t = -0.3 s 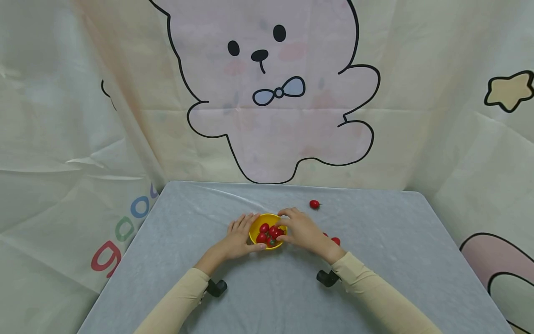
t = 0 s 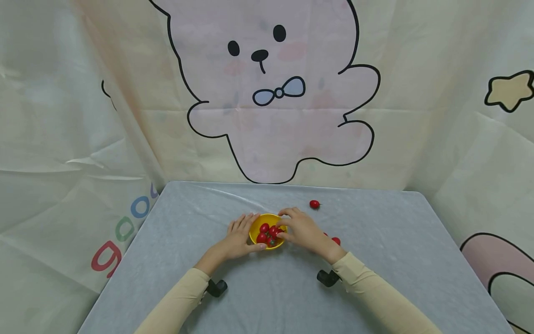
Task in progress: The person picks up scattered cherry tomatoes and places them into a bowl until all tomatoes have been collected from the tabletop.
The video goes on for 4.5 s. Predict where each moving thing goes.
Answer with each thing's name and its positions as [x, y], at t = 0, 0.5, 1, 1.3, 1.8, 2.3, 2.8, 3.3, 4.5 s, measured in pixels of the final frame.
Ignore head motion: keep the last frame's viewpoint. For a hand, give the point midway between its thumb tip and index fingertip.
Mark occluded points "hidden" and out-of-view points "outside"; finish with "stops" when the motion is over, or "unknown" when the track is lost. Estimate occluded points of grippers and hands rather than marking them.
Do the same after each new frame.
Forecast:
right hand: [280, 234] [280, 235] [293, 223] [306, 224] [323, 229] [323, 214] [320, 207] [321, 209] [308, 205]

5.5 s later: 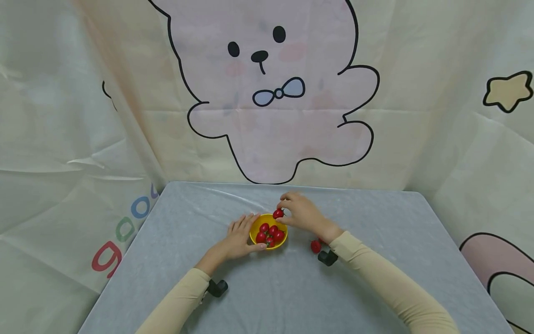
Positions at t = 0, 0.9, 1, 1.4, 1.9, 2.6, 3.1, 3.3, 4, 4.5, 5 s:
red cherry tomato: [279, 214] [270, 225] [270, 225] [270, 224] [264, 223] [260, 224] [257, 225] stops
right hand: [281, 217] [271, 227] [270, 228] [270, 227] [265, 225] [262, 227] [260, 226] [261, 224] [282, 215] [305, 225] [318, 240]

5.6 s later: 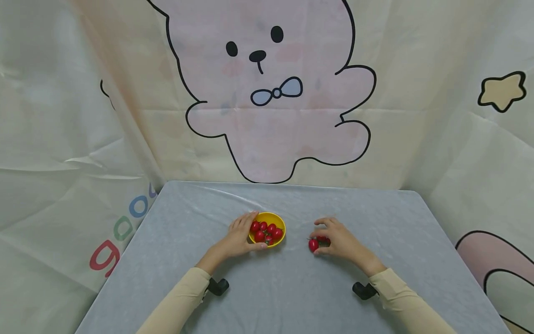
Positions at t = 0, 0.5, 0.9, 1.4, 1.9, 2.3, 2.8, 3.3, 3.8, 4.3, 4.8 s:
red cherry tomato: [313, 245] [312, 244] [311, 240] [304, 228] [291, 218] [278, 217] [271, 220] stops
right hand: [316, 248] [314, 248] [314, 245] [307, 233] [293, 222] [281, 221] [273, 223] stops

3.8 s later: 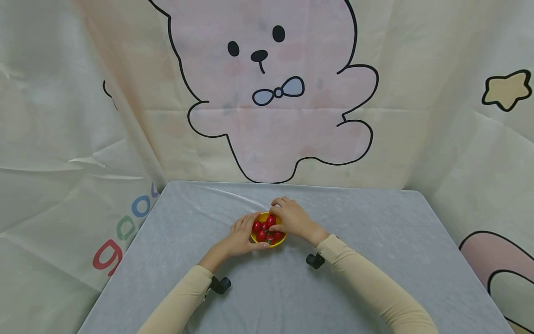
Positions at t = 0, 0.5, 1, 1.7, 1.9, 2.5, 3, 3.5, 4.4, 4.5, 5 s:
right hand: [272, 224] [272, 225] [271, 222] [275, 216] [282, 212] [311, 219] [324, 231] [326, 238] stops

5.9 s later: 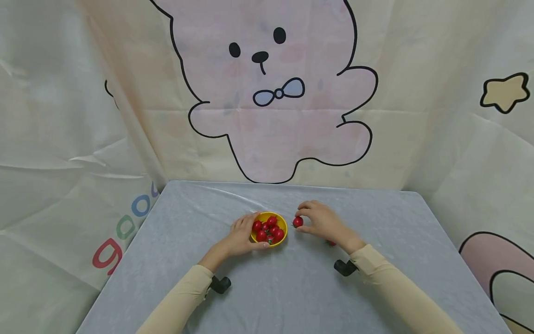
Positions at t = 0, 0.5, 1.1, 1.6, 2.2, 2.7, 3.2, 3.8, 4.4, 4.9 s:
red cherry tomato: [298, 222] [284, 219] [272, 222] [271, 226] stops
red cherry tomato: [332, 243] [332, 243] [332, 243] [332, 243] [332, 243] [332, 243] [332, 243] [332, 243] [335, 240] [321, 232]
right hand: [300, 225] [285, 223] [275, 225] [272, 230] [272, 231] [290, 226] [322, 228] [336, 242] [337, 244] [324, 237]

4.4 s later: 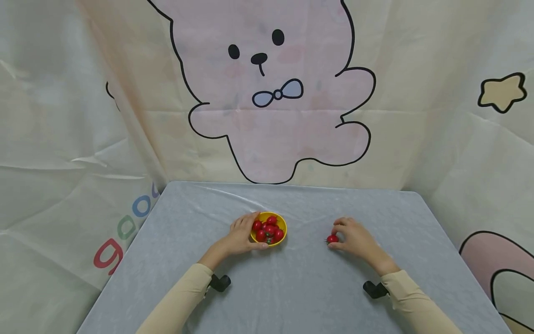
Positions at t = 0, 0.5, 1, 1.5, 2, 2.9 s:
red cherry tomato: [333, 239] [319, 231] [294, 225] [266, 227] [266, 225] [267, 232]
right hand: [336, 244] [323, 236] [297, 229] [267, 231] [263, 227] [262, 238]

